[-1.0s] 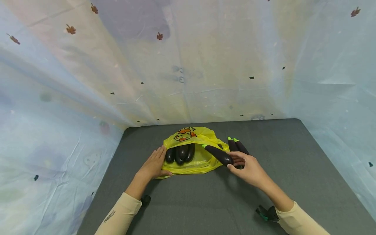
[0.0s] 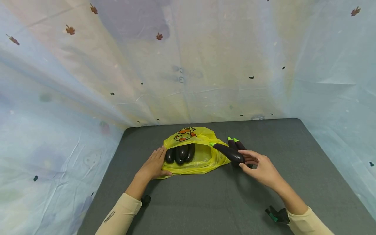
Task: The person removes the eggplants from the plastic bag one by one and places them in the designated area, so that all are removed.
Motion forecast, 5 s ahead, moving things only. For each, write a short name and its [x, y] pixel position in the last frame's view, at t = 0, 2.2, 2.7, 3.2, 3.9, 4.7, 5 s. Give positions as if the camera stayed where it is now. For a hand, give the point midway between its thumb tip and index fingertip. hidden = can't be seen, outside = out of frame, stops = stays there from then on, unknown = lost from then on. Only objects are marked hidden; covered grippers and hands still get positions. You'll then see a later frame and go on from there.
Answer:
dark eggplant with green stem: [229, 153] [254, 148] [255, 150] [254, 152] stops
right hand: [237, 159] [260, 155] [261, 158] [259, 161] [258, 162] [259, 161] [259, 158]

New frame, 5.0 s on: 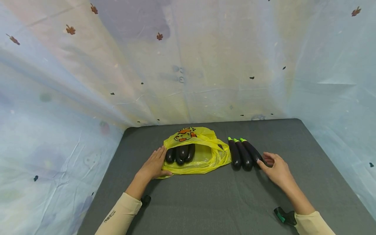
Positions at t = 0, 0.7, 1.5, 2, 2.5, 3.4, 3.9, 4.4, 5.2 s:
right hand: [259, 158] [251, 156] [233, 157] [223, 157] [210, 157] [193, 156] [187, 156] [183, 154] [182, 153]

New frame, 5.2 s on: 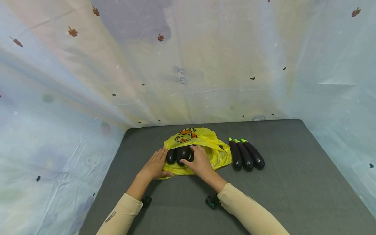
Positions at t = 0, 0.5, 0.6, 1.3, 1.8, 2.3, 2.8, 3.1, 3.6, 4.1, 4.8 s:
long curved eggplant with purple stem: [184, 152] [185, 152] [185, 152] [188, 151] [190, 150] [195, 149] [198, 150] [198, 150] [201, 151] [206, 152] [218, 153]
right hand: [183, 154] [183, 154] [183, 154] [186, 152] [189, 153] [195, 153] [200, 152] [200, 152] [205, 153] [212, 155] [227, 157]

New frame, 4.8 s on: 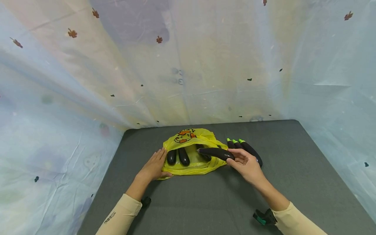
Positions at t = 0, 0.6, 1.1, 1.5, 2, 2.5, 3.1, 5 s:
long curved eggplant with purple stem: [216, 153] [228, 149] [239, 144] [248, 140] [258, 140] [262, 142] [263, 145] [258, 148]
right hand: [225, 157] [239, 153] [251, 150] [260, 148] [268, 147] [270, 149] [271, 151] [268, 159]

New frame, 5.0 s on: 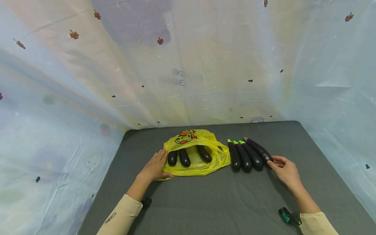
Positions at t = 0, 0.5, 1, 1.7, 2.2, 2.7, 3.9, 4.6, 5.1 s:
right hand: [269, 160] [270, 157] [258, 153] [234, 153] [222, 156] [211, 158] [207, 158] stops

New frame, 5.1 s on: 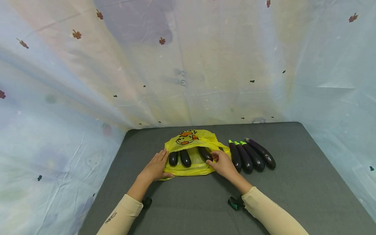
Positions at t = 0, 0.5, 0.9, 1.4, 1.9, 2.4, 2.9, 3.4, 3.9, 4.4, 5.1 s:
long dark eggplant with purple stem: [204, 154] [206, 154] [207, 154] [210, 155] [213, 158] [218, 159] [224, 159] [232, 159] [240, 155] [251, 150] [260, 146]
right hand: [206, 159] [208, 158] [210, 158] [213, 158] [218, 160] [225, 161] [233, 161] [243, 161] [253, 158] [263, 155] [272, 150]

